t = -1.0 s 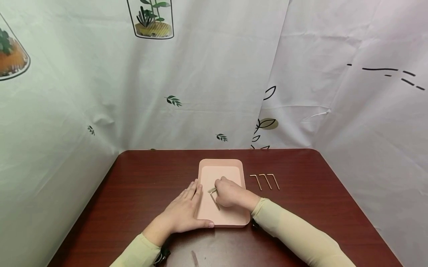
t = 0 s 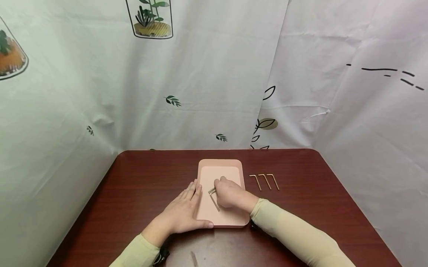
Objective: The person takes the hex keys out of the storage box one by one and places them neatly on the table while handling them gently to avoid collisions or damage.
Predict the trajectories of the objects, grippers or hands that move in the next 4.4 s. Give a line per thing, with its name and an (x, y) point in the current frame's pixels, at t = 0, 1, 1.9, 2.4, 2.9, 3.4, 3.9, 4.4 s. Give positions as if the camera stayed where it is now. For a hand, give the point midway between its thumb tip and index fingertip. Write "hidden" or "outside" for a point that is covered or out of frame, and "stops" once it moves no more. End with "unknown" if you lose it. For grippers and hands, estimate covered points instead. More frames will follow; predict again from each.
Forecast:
metal L-shaped hex key: (213, 190) (214, 190) (218, 186) (220, 181) (226, 178) (233, 177) (239, 176) (248, 175)
right hand: (217, 196) (217, 195) (222, 191) (224, 189) (229, 186) (235, 185) (240, 182) (249, 182)

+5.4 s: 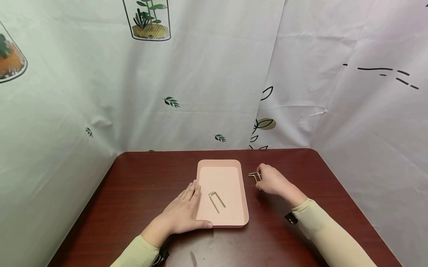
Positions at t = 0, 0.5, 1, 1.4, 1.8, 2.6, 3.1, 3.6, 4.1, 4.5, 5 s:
metal L-shaped hex key: (257, 174) (261, 174) (267, 172) (269, 172) (275, 171) (280, 172) stops
right hand: (258, 181) (262, 180) (267, 179) (270, 177) (275, 178) (281, 179) stops

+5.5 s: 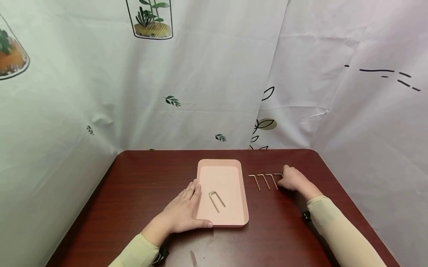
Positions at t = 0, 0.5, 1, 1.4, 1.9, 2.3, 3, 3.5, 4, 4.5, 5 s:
right hand: (283, 180) (280, 177) (270, 172) (261, 172) (250, 173) (242, 174) (228, 180) (221, 186) (219, 192) (218, 194) (217, 197)

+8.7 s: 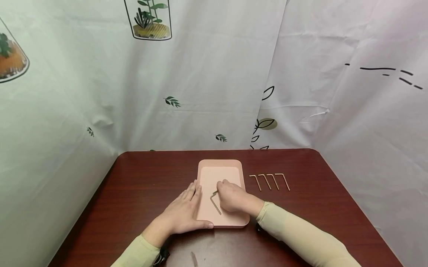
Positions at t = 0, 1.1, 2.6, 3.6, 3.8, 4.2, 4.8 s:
metal L-shaped hex key: (216, 192) (221, 189) (242, 179) (258, 177) (261, 176) (266, 177) (271, 176)
right hand: (219, 198) (223, 196) (241, 185) (259, 184) (262, 184) (267, 184) (272, 183)

